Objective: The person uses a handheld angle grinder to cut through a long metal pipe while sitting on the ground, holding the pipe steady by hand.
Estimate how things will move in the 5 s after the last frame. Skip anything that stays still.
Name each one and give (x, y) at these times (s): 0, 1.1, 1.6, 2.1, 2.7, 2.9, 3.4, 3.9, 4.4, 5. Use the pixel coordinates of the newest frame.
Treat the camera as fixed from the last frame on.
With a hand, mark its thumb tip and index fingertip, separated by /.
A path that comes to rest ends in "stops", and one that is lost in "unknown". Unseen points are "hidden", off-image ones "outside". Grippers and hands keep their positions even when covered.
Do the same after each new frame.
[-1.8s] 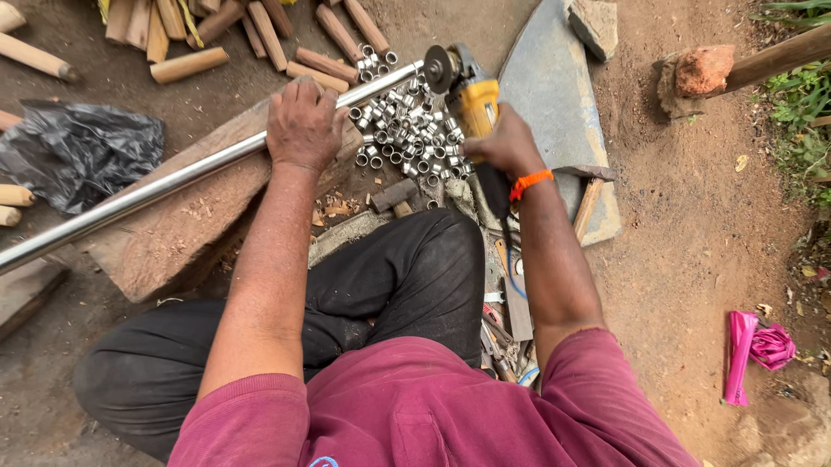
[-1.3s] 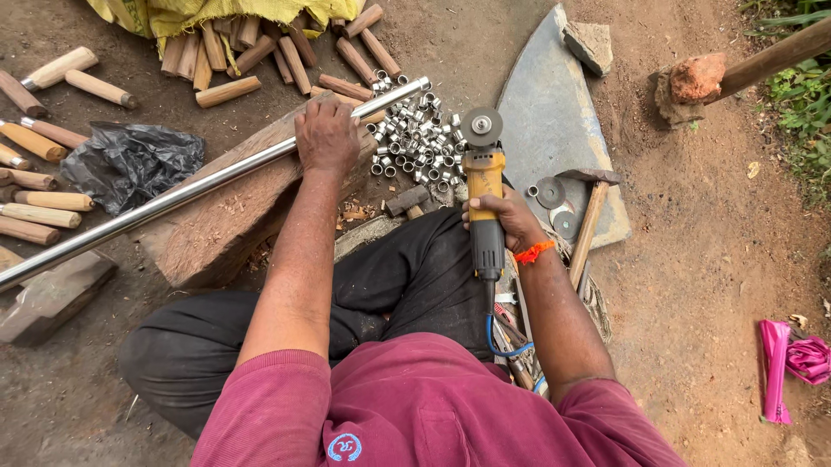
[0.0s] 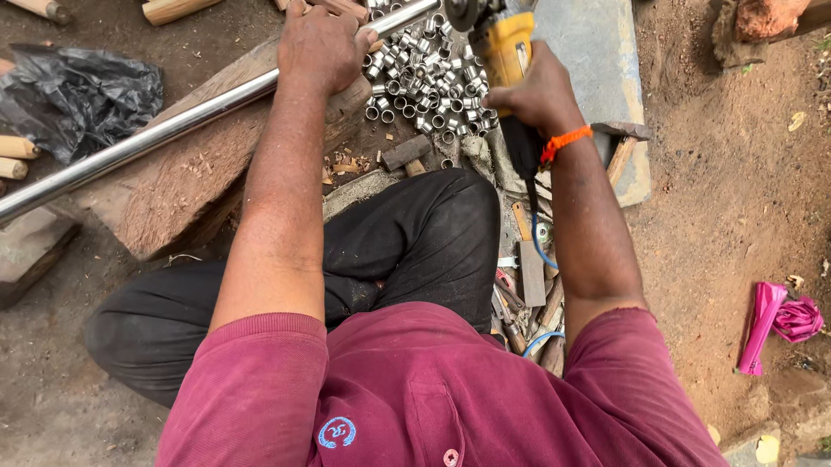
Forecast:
yellow and black angle grinder: (508, 62) (495, 43) (494, 40) (494, 38) (496, 38) (501, 41) (495, 42) (494, 51) (501, 55) (491, 51)
left hand: (375, 30)/(352, 39) (374, 35)/(344, 40) (375, 34)/(346, 42) (374, 35)/(347, 45) (374, 32)/(347, 39) (370, 26)/(348, 49) (371, 26)/(345, 53) (369, 24)/(346, 48) (379, 47)/(353, 33) (379, 47)/(352, 34)
right hand: (488, 101)/(521, 59) (481, 82)/(514, 28) (482, 81)/(513, 30) (482, 81)/(514, 28) (481, 79)/(514, 26) (486, 79)/(521, 29) (480, 83)/(514, 32) (481, 93)/(513, 45) (483, 100)/(518, 56) (474, 95)/(509, 45)

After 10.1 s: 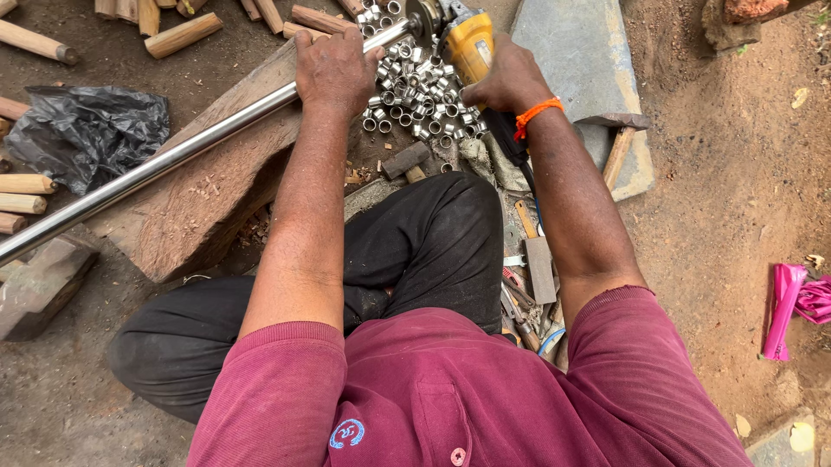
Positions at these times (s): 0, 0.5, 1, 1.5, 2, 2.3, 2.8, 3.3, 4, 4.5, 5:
long shiny metal pipe: (193, 145) (196, 161) (195, 157) (198, 152) (198, 149) (199, 143) (195, 145) (175, 86) (132, 127) (144, 131) (143, 129)
yellow and black angle grinder: (476, 62) (482, 60) (478, 56) (477, 54) (475, 54) (475, 52) (475, 63) (517, 109) (527, 111) (524, 106) (521, 93)
left hand: (379, 50)/(349, 54) (381, 63)/(350, 51) (382, 64)/(351, 54) (381, 65)/(352, 56) (381, 65)/(352, 57) (385, 63)/(354, 54) (382, 54)/(351, 49) (364, 32)/outside (209, 113)/(177, 85) (232, 121)/(182, 109) (219, 116)/(177, 105)
right hand: (468, 101)/(494, 50) (472, 97)/(501, 49) (467, 98)/(496, 50) (466, 98)/(494, 44) (465, 96)/(494, 44) (466, 95)/(495, 40) (469, 99)/(493, 51) (515, 112)/(502, 105) (515, 106)/(507, 110) (514, 97)/(506, 98) (510, 85)/(500, 86)

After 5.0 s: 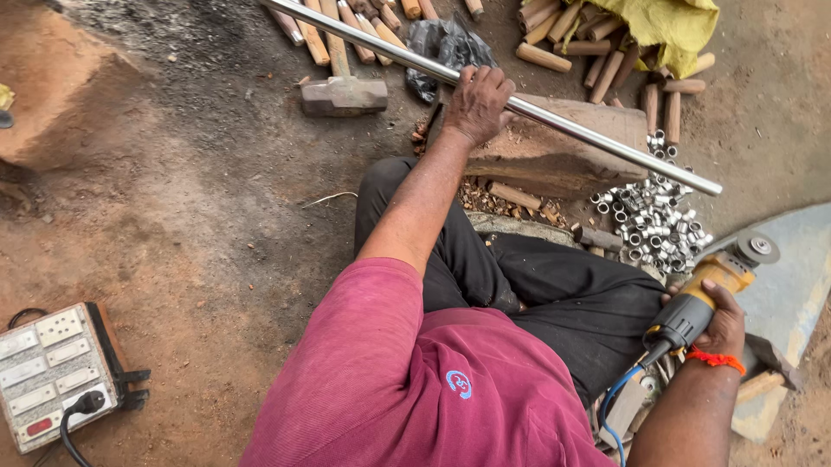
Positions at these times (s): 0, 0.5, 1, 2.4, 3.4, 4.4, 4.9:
long shiny metal pipe: (474, 86) (490, 111) (505, 105) (499, 115) (504, 114) (495, 120) (493, 120)
yellow and black angle grinder: (704, 292) (668, 302) (665, 299) (648, 272) (651, 277) (651, 272) (652, 268)
left hand: (515, 119)/(506, 93) (473, 103)/(478, 98) (477, 111)/(484, 94) (569, 162)/(570, 144) (572, 158)/(561, 152) (569, 167)/(565, 155) (572, 168)/(570, 153)
right hand: (706, 278)/(688, 275) (662, 296)/(652, 295) (658, 291)/(651, 292) (636, 269)/(638, 263) (634, 278)/(638, 275) (625, 281)/(662, 279) (624, 277)/(664, 277)

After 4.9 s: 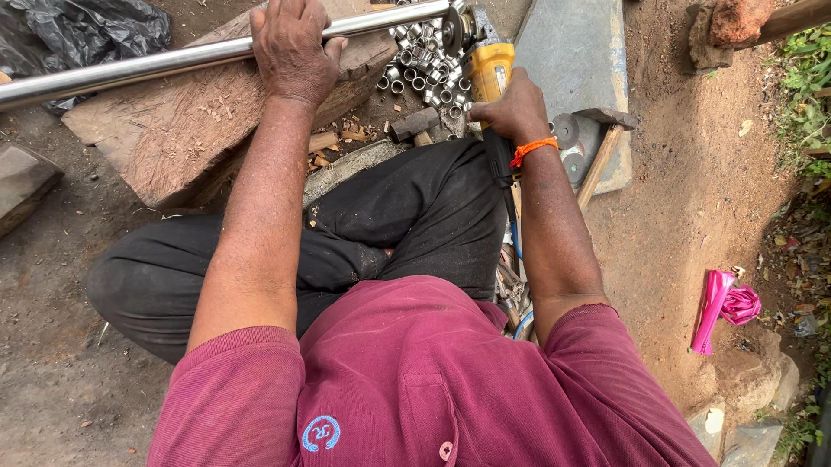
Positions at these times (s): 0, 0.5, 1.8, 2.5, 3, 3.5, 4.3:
long shiny metal pipe: (204, 56) (209, 57) (214, 38) (210, 39) (208, 51) (200, 55) (22, 97)
yellow and black angle grinder: (491, 88) (493, 88) (492, 88) (485, 100) (483, 100) (483, 93) (519, 135)
left hand: (342, 42)/(323, 29) (347, 44)/(325, 32) (336, 6)/(332, 1) (353, 12)/(340, 6) (359, 37)/(347, 20) (363, 36)/(340, 21) (191, 104)/(167, 62)
right hand: (473, 117)/(506, 88) (474, 117)/(511, 86) (471, 115)/(506, 88) (474, 110)/(472, 103) (473, 105)/(470, 102) (471, 99)/(469, 96) (522, 137)/(496, 124)

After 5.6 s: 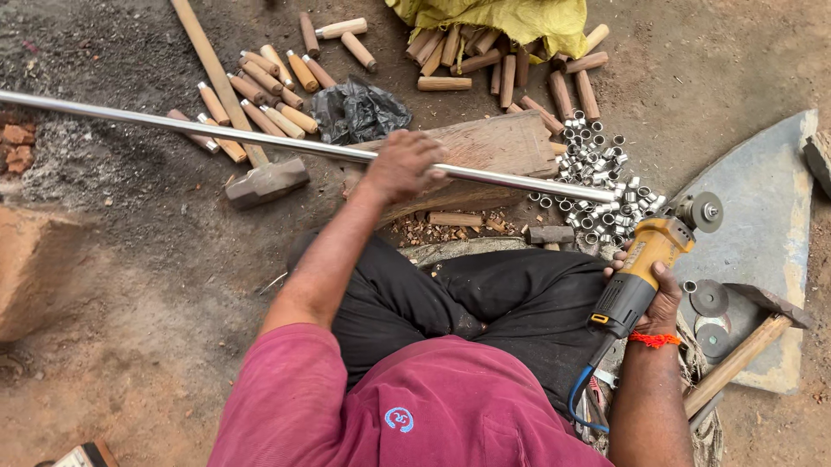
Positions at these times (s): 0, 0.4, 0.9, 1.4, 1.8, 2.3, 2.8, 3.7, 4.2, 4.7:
long shiny metal pipe: (309, 147) (361, 152) (409, 155) (409, 156) (409, 156) (412, 155) (415, 153) (412, 163) stops
yellow and black angle grinder: (648, 259) (630, 271) (663, 225) (657, 208) (662, 208) (657, 207) (659, 206) (666, 214) (659, 212) (658, 213)
left hand: (445, 176)/(443, 153) (524, 176)/(507, 148) (507, 164)/(508, 145) (510, 166)/(506, 150) (510, 167)/(503, 154) (512, 166)/(506, 154) (512, 166)/(507, 154) (528, 175)/(536, 149) (546, 167)/(535, 154) (554, 167)/(536, 147)
right hand: (656, 264)/(629, 245) (637, 273)/(615, 250) (638, 243)/(676, 223) (631, 226)/(674, 204) (632, 227)/(678, 206) (628, 227)/(677, 205) (632, 227)/(678, 207) (636, 232)/(680, 212) (633, 232)/(672, 212) (629, 232)/(669, 213)

